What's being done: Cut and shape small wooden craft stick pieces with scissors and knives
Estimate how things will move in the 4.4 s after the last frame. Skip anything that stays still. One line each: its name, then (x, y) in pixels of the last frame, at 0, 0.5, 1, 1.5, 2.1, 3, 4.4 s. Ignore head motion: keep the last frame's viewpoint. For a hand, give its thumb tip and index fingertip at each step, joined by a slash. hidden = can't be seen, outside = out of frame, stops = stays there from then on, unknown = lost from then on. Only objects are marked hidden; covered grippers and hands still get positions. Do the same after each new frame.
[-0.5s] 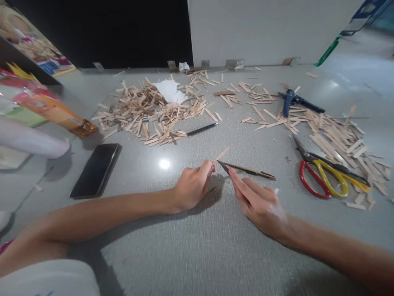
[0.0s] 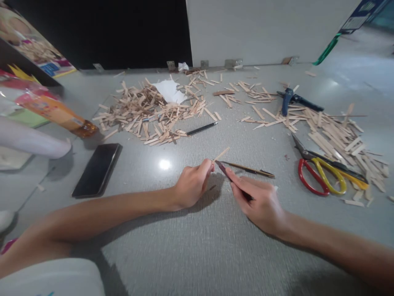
wooden craft stick: (217, 158) (215, 155) (215, 154) (234, 181) (233, 179) (219, 155) (218, 160)
dark red craft knife: (230, 177) (230, 176) (234, 172) (235, 172) (242, 180) (242, 172) (233, 177)
gold pen-style craft knife: (249, 169) (249, 169) (249, 169) (245, 155) (247, 151) stops
left hand: (210, 167)/(209, 176) (217, 164)/(214, 177) (218, 160)/(218, 171) (225, 186)/(225, 186) (228, 183)/(222, 189) (217, 161)/(214, 179) (215, 166)/(207, 178)
right hand: (234, 184)/(220, 171) (234, 183)/(219, 169) (236, 176)/(225, 161) (240, 174)/(224, 167) (244, 174)/(230, 177) (240, 177)/(232, 160) (232, 180)/(221, 167)

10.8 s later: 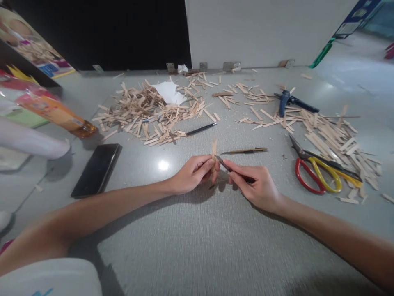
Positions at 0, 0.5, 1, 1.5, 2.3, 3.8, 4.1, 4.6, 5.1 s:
wooden craft stick: (214, 152) (214, 152) (216, 152) (215, 153) (215, 153) (217, 156) (218, 154) (225, 167) (227, 169)
dark red craft knife: (234, 171) (234, 169) (236, 170) (234, 170) (235, 169) (242, 162) (242, 161) (247, 171) (247, 168)
left hand: (221, 159)/(215, 175) (223, 159)/(214, 176) (220, 161)/(218, 175) (217, 160)/(212, 175) (220, 160)/(215, 176) (217, 154)/(206, 171) (214, 157)/(214, 169) (218, 165)/(226, 165) (217, 172)/(225, 175)
right hand: (230, 173)/(219, 162) (232, 171)/(218, 160) (235, 170)/(221, 160) (236, 171)/(221, 161) (234, 171)/(221, 161) (241, 164)/(230, 154) (240, 163)/(231, 154) (235, 169)/(232, 168) (238, 166)/(233, 169)

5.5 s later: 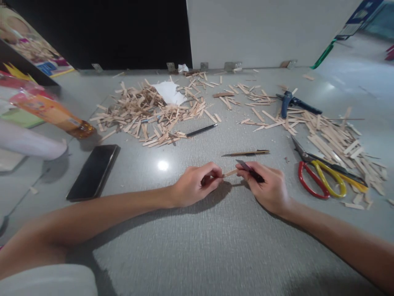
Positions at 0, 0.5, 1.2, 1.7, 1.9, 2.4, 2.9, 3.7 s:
wooden craft stick: (228, 174) (229, 174) (229, 178) (227, 177) (228, 176) (227, 178) (227, 174) (213, 151)
dark red craft knife: (250, 171) (251, 169) (248, 174) (248, 173) (248, 172) (245, 180) (248, 174) (246, 174)
left hand: (220, 179)/(218, 181) (224, 177)/(220, 178) (219, 184)/(223, 185) (214, 177)/(219, 182) (219, 175)/(220, 180) (223, 180)/(221, 184) (221, 176)/(221, 181) (216, 169)/(216, 158)
right hand: (239, 169)/(235, 171) (239, 168)/(236, 172) (237, 172)/(232, 174) (237, 171)/(233, 177) (239, 170)/(233, 173) (235, 176)/(230, 180) (238, 171)/(234, 174) (238, 170)/(233, 167)

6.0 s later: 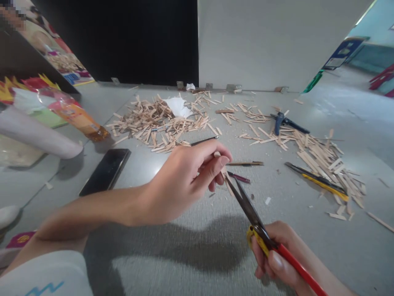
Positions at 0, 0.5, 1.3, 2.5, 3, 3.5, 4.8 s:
left hand: (226, 158)/(229, 170) (226, 159)/(233, 171) (236, 178)/(241, 160) (231, 183)/(245, 144) (230, 183)/(246, 146) (226, 183)/(247, 153) (234, 187)/(240, 156)
right hand: (276, 274)/(255, 258) (277, 281)/(266, 268) (246, 244)/(271, 270) (264, 242)/(262, 261) (253, 236)/(271, 279) (263, 229)/(270, 274) (255, 243)/(259, 265)

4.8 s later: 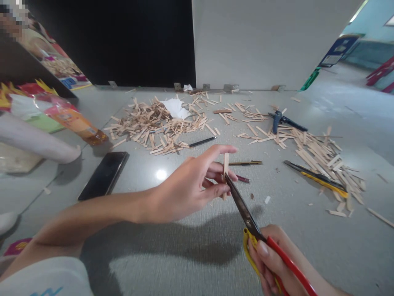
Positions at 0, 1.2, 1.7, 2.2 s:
wooden craft stick: (226, 173) (217, 176) (209, 179) (220, 174)
left hand: (232, 187)/(237, 156) (217, 179)/(241, 165) (222, 157)/(227, 161) (228, 191)/(233, 156)

